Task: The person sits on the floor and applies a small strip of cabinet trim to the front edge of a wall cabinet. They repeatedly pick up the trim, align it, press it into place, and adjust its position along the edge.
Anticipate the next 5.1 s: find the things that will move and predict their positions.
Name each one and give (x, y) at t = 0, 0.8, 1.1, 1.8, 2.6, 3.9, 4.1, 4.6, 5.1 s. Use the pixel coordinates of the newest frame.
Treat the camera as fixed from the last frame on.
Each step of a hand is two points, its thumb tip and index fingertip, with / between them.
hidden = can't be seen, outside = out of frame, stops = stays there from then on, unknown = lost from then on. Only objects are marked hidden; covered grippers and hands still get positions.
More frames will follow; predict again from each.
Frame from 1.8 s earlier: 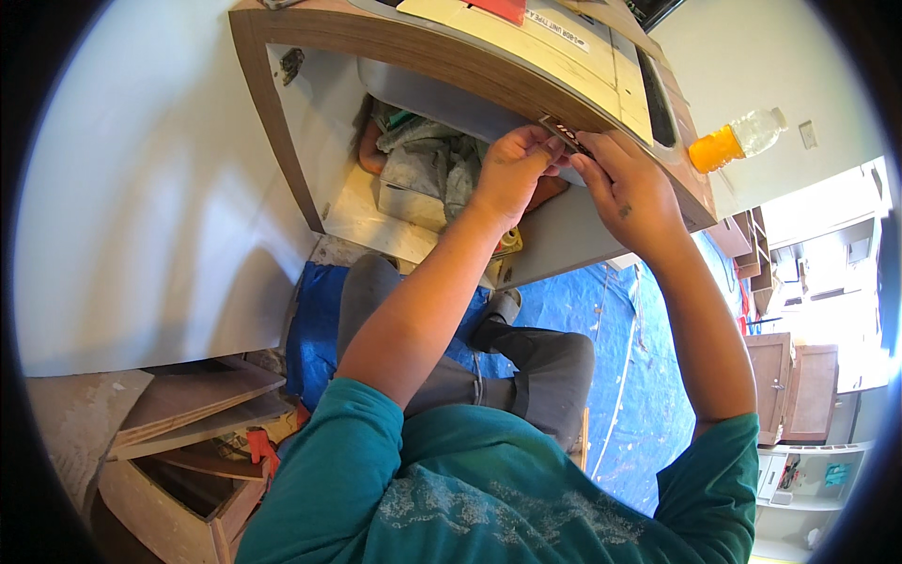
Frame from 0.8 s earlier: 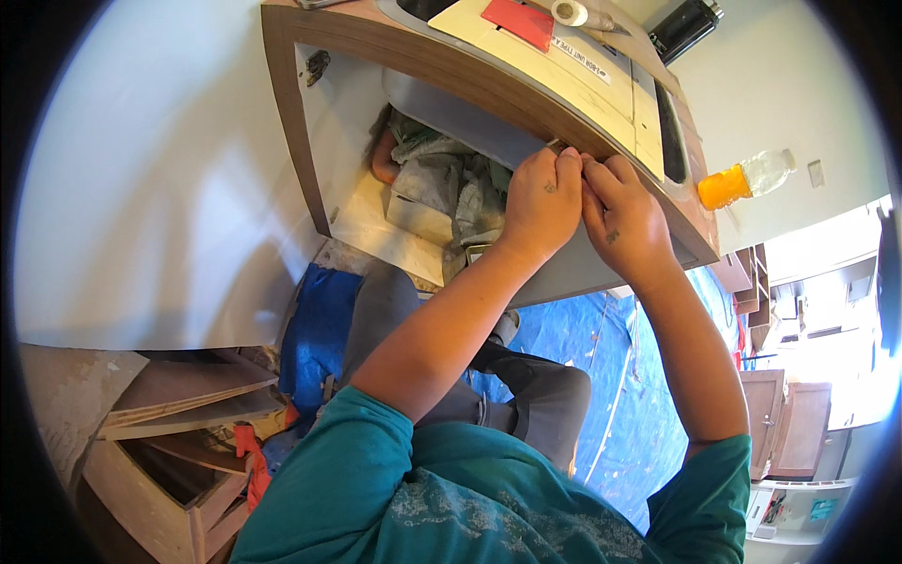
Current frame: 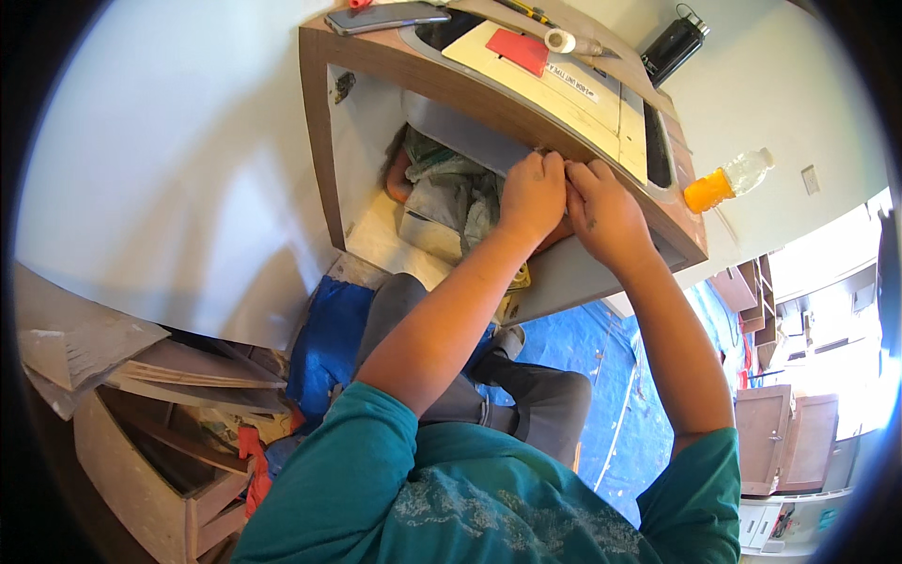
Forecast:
flat metal Maxsell blade: hidden hidden hidden hidden hidden (542, 156) (539, 156) (533, 151) (526, 145)
left hand: (556, 156)/(555, 175) (554, 156)/(547, 172) (543, 148)/(542, 164) (549, 149)/(547, 175) (545, 147)/(543, 171) (551, 161)/(545, 182) (552, 163)/(546, 183) (544, 158)/(544, 176) (536, 150)/(540, 174)
right hand: (566, 188)/(569, 176) (555, 186)/(559, 176) (553, 177)/(558, 170) (565, 191)/(569, 180) (557, 191)/(558, 174) (553, 197)/(554, 179) (553, 199)/(552, 177) (548, 192)/(550, 170) (543, 185)/(547, 166)

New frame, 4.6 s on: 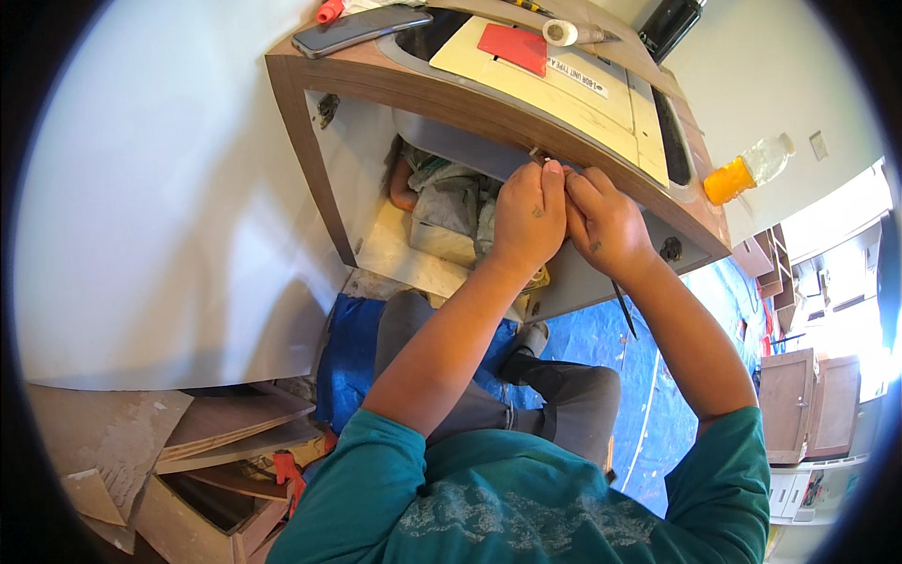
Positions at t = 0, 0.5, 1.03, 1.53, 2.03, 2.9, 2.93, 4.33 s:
flat metal Maxsell blade: (543, 158) (534, 152) (522, 146) (523, 148) (518, 143) (642, 269) (644, 285) (599, 375)
thin brown wood-grain trim strip: (623, 306) (615, 302) (632, 302) (628, 304) (625, 307) (591, 216) (593, 224) (534, 251)
left hand: (555, 165)/(557, 183) (545, 158)/(552, 181) (531, 151)/(536, 179) (533, 151)/(535, 177) (525, 142)/(534, 171) (491, 141)/(499, 145) (493, 141)/(500, 144) (498, 149)/(510, 154)
right hand: (563, 201)/(562, 177) (558, 194)/(559, 174) (549, 187)/(553, 174) (546, 190)/(549, 172) (541, 180)/(545, 171) (640, 283)/(633, 287) (645, 300)/(636, 307) (601, 381)/(591, 388)

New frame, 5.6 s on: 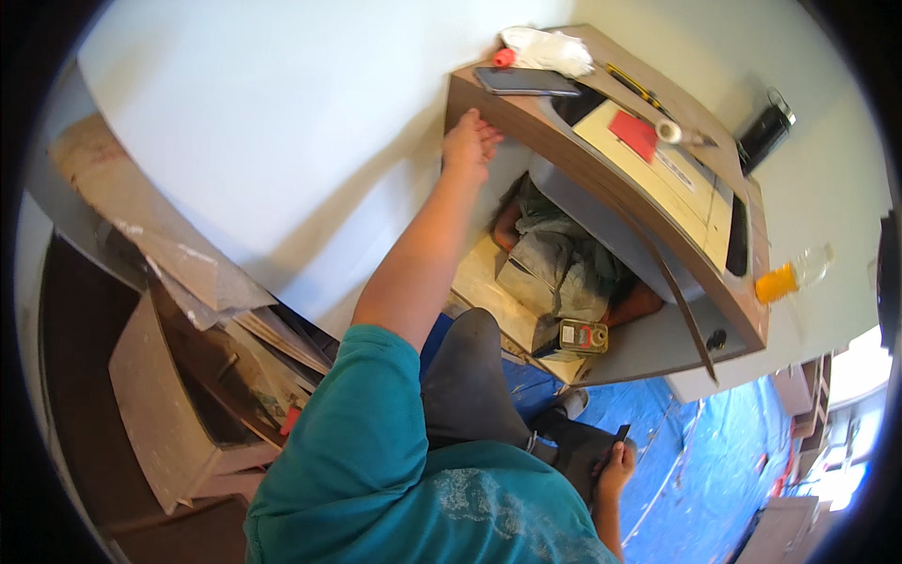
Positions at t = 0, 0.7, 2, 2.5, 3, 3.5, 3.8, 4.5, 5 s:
flat metal Maxsell blade: (622, 437) (621, 432) (629, 437) (626, 437) (622, 432) (614, 419) (633, 386) (632, 246) (634, 245)
thin brown wood-grain trim strip: (674, 286) (674, 286) (674, 286) (674, 286) (674, 286) (674, 286) (674, 286) (698, 347) (697, 333)
left hand: (478, 110)/(486, 122) (506, 120)/(486, 93) (503, 353)/(496, 333) (497, 356)/(494, 338) (484, 352)/(481, 334) (476, 333)/(471, 337) (536, 344)/(528, 348) (616, 255)/(629, 259) (609, 246)/(623, 232)
right hand: (622, 442)/(611, 453) (621, 439)/(612, 452) (631, 442)/(619, 447) (628, 444)/(614, 449) (626, 436)/(611, 439) (630, 420)/(608, 424) (631, 387)/(635, 363) (631, 265)/(645, 239) (633, 275)/(645, 245)

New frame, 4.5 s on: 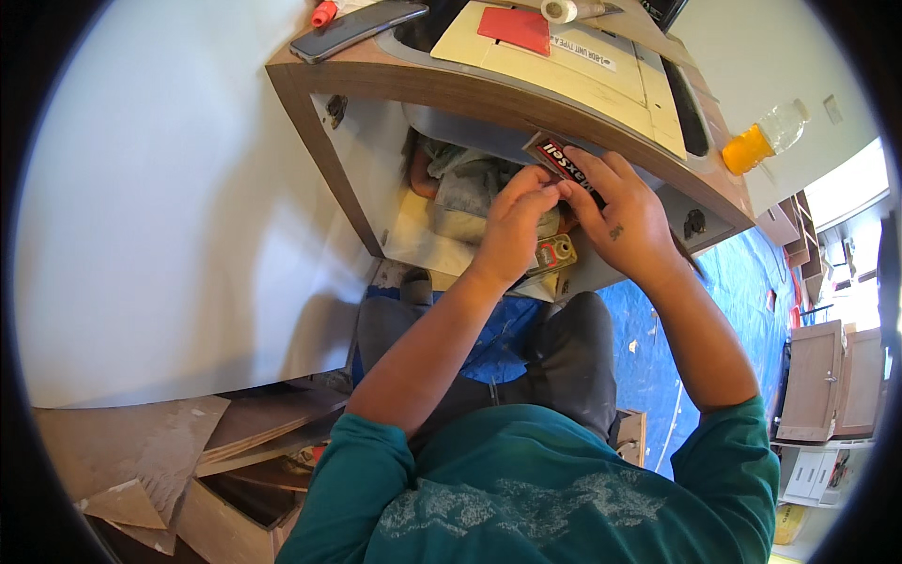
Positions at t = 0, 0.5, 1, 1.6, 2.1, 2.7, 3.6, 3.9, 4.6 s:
flat metal Maxsell blade: (562, 165) (564, 164) (577, 338) (586, 347) stops
thin brown wood-grain trim strip: (679, 248) (672, 226) (724, 268) stops
left hand: (546, 182)/(563, 179) (534, 169)/(544, 146) (622, 561)/(585, 456) outside outside outside (478, 338)/(470, 331) stops
right hand: (569, 189)/(575, 151) (576, 202)/(578, 159) (571, 350)/(576, 326) (580, 357)/(584, 340) stops

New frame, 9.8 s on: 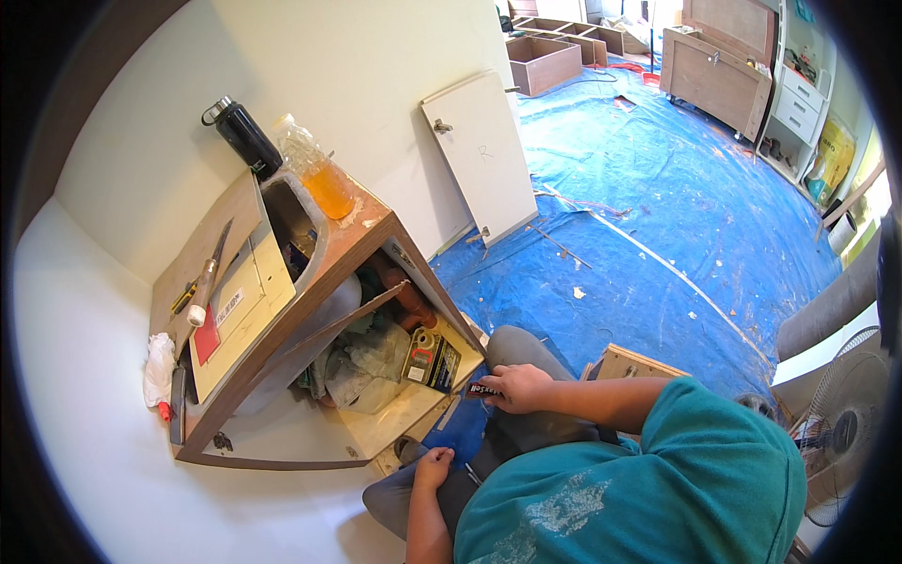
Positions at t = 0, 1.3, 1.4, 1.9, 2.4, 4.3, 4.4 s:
flat metal Maxsell blade: hidden (485, 385) (490, 380) (290, 368) (273, 374) stops
thin brown wood-grain trim strip: (354, 316) (354, 316) (354, 316) (352, 348) (351, 376) (279, 345) (279, 344)
left hand: (450, 450)/(448, 451) (453, 442)/(454, 445) (445, 437)/(449, 442) (284, 370)/(295, 363) (280, 371)/(286, 365) (282, 346)/(283, 346) (283, 345)/(283, 345)

